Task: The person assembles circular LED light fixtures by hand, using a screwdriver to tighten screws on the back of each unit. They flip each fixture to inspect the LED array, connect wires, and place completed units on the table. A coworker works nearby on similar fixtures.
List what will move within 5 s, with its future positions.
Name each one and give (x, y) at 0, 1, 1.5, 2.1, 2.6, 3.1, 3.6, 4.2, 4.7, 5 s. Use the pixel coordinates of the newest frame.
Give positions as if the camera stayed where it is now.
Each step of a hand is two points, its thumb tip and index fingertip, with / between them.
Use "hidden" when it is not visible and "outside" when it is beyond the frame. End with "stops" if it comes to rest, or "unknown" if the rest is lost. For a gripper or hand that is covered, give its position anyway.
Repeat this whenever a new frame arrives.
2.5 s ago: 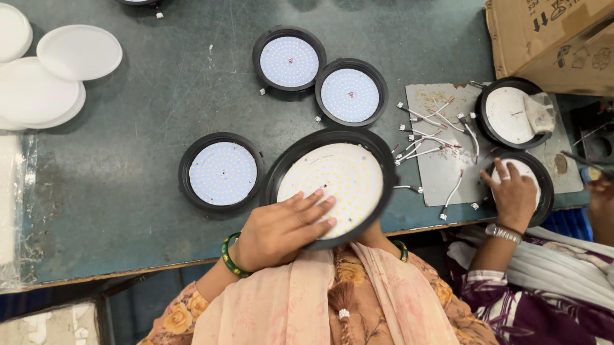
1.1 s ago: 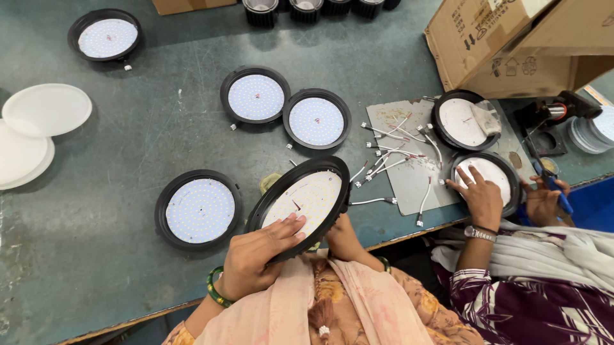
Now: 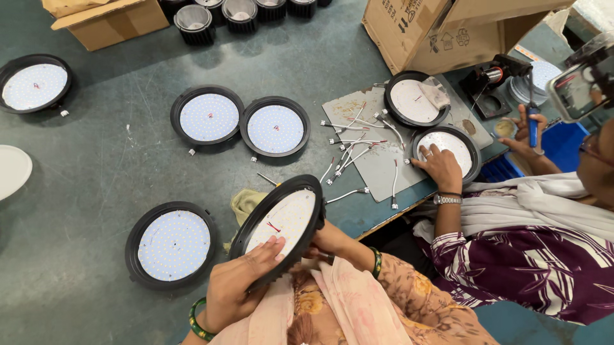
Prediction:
round black fixture with white LED panel: (278, 230) (279, 209) (341, 125) (421, 72) (410, 101) stops
round black fixture with bluish LED panel: (173, 245) (173, 245) (173, 245) (173, 245) (173, 245) (173, 245) (177, 237) (194, 220) (198, 224) (199, 223)
yellow and red screwdriver: (271, 180) (271, 180) (271, 180) (271, 180) (271, 180) (269, 183) (293, 177) (246, 233) (204, 258) (198, 263)
left hand: (269, 276)/(277, 255) (263, 243)/(274, 235) (266, 261)/(255, 232) (254, 269)/(254, 243) (261, 263)/(260, 236) (226, 246)/(213, 225) (200, 264)/(196, 240) (178, 243)/(175, 233) (201, 246)/(192, 235) (215, 251)/(209, 244)
right hand: (297, 234)/(293, 233) (314, 218)/(305, 228) (344, 162)/(337, 158) (414, 86)/(410, 85) (410, 103)/(405, 110) (295, 191)/(294, 178) (307, 177)/(301, 178) (287, 224)/(286, 211) (279, 233)/(278, 221) (283, 237)/(282, 227)

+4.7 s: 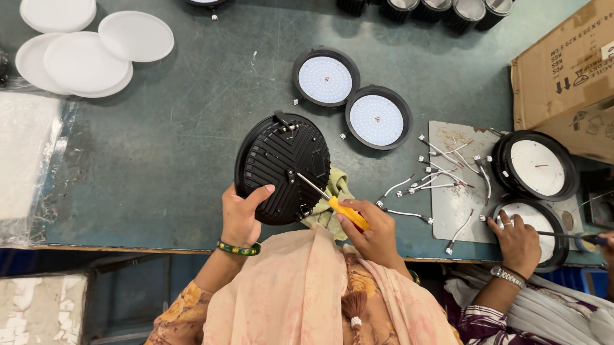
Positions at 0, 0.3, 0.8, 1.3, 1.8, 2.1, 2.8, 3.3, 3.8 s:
round black fixture with bluish LED panel: (283, 169) (287, 168) (302, 180) (294, 178) (294, 175) (298, 179) (307, 175) (320, 181) (325, 201)
yellow and red screwdriver: (336, 204) (340, 210) (340, 224) (332, 224) (343, 218) (352, 220) (341, 210) (349, 227) (356, 229)
left hand: (270, 188)/(267, 174) (279, 199)/(277, 190) (287, 219)/(288, 200) (279, 217)/(278, 203) (270, 195)/(271, 184) (284, 208)/(282, 202) (290, 217)/(286, 205) (303, 217)/(299, 209) (317, 207)/(312, 196)
right hand: (340, 216)/(345, 205) (343, 222)/(348, 212) (348, 225)/(346, 222) (342, 219)/(336, 234) (351, 227)/(349, 219) (352, 231)/(363, 225) (342, 233)/(348, 223) (350, 233)/(347, 231) (355, 243)/(358, 231)

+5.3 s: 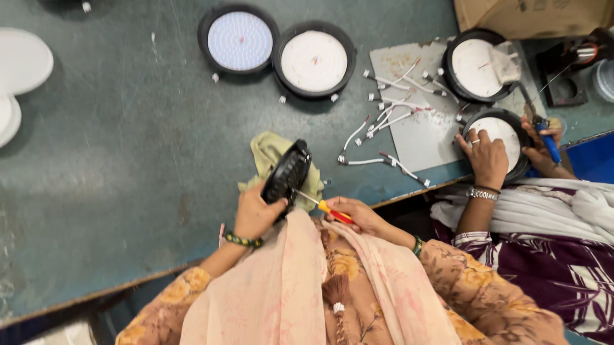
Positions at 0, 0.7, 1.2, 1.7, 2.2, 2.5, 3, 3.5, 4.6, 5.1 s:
round black fixture with bluish LED panel: (286, 178) (267, 173) (270, 181) (242, 177) (218, 177) (227, 174) (232, 177) (225, 181) (278, 159) (293, 161)
yellow and red screwdriver: (324, 206) (314, 204) (309, 196) (333, 167) (328, 151) (339, 157) stops
short white wire with connector: (353, 138) (353, 138) (353, 138) (353, 138) (353, 138) (353, 138) (353, 123) (337, 124) (330, 175) (328, 184)
left hand: (283, 199)/(276, 187) (268, 197)/(259, 193) (271, 205)/(263, 201) (241, 196)/(226, 185) (210, 194)/(199, 181) (218, 191)/(208, 178) (218, 193)/(214, 180) (212, 197)/(205, 188) (270, 182)/(262, 168) (288, 195)/(282, 185)
right hand: (332, 201)/(325, 204) (325, 196)/(316, 198) (304, 206)/(287, 183) (307, 186)/(304, 162) (326, 157)/(327, 160) (365, 162)/(367, 160) (341, 130)/(348, 122) (335, 132)/(341, 128) (325, 176)/(323, 174) (321, 183)/(322, 180)

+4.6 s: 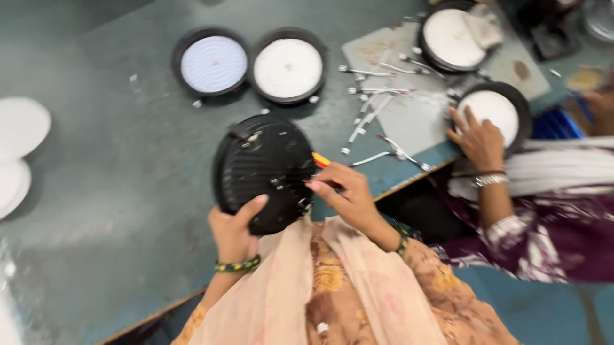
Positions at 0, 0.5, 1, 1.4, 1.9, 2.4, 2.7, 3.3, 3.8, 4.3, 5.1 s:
round black fixture with bluish LED panel: (264, 174) (277, 175) (286, 185) (284, 192) (269, 199) (277, 201) (276, 199) (267, 191) (273, 194) (268, 191) (278, 199)
short white wire with connector: (315, 182) (313, 193) (318, 201) (315, 206) (308, 220) (311, 220) (303, 220) (292, 199) (302, 210) (294, 207) (293, 208)
left hand: (259, 200)/(249, 187) (279, 211)/(272, 201) (288, 220)/(278, 204) (281, 229)/(267, 215) (265, 233)/(257, 215) (273, 232)/(266, 211) (271, 230)/(262, 211) (266, 222)/(257, 207) (270, 225)/(259, 214) (265, 223)/(255, 207) (271, 232)/(261, 218)
right hand: (313, 184)/(311, 181) (310, 191)/(311, 188) (314, 200)/(317, 195) (308, 208)/(309, 199) (290, 215)/(299, 212) (292, 217)/(301, 210) (290, 215)/(300, 212) (285, 204)/(298, 209) (289, 207)/(297, 205) (286, 206)/(288, 203) (289, 209)/(293, 205)

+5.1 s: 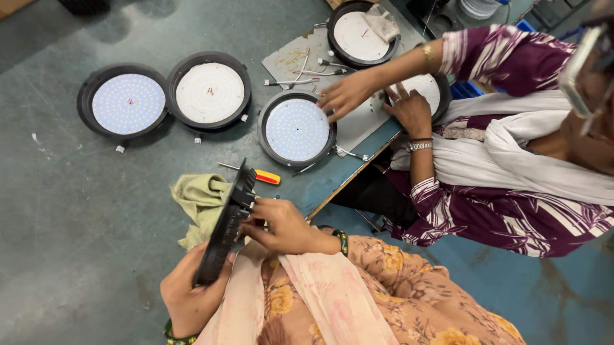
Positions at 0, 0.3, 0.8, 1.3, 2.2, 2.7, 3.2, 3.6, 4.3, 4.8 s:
round black fixture with bluish LED panel: (226, 223) (222, 222) (235, 214) (247, 209) (243, 194) (299, 89) (373, 26) stops
short white wire with connector: (245, 228) (245, 228) (255, 222) (240, 212) (235, 190) (297, 86) (371, 22) stops
round black fixture with bluish LED panel: (127, 102) (127, 102) (127, 102) (127, 102) (127, 102) (127, 102) (127, 102) (127, 102) (146, 57) (213, 80)
left hand: (230, 258)/(216, 246) (230, 256)/(214, 242) (242, 252)/(225, 239) (242, 256)/(237, 238) (230, 240)/(241, 222) (219, 207)/(185, 179) (206, 236)/(177, 209) (166, 145)/(177, 147) (150, 95)/(165, 97) (196, 99)/(191, 111)
right hand: (244, 229)/(247, 224) (253, 231)/(253, 226) (260, 226)/(261, 221) (268, 218)/(273, 226) (310, 165)/(285, 178) (331, 108)/(326, 104) (376, 29)/(382, 34) (306, 73)/(314, 62) (258, 84)/(264, 72) (310, 133)/(311, 121)

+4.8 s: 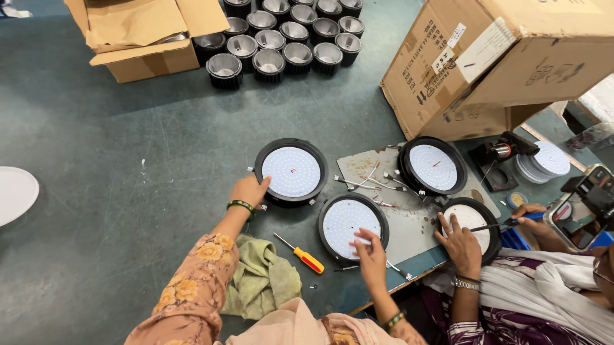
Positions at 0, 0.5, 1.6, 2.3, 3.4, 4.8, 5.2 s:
yellow and red screwdriver: (301, 255) (301, 255) (301, 255) (301, 255) (296, 258) (249, 334) (257, 336)
round black fixture with bluish LED panel: (352, 228) (352, 228) (352, 228) (346, 230) (191, 308) (206, 303) (209, 309)
left hand: (268, 178)/(258, 184) (275, 179)/(278, 185) (5, 120)/(20, 116) (252, 332)/(255, 316) (180, 310)/(181, 306) (207, 317)/(205, 303) (207, 331)/(206, 319)
right hand: (357, 242)/(360, 231) (345, 275)/(347, 263) (279, 304)/(285, 293) (352, 252)/(364, 253) (301, 277)/(305, 260) (251, 344)/(255, 326) (263, 340)/(262, 335)

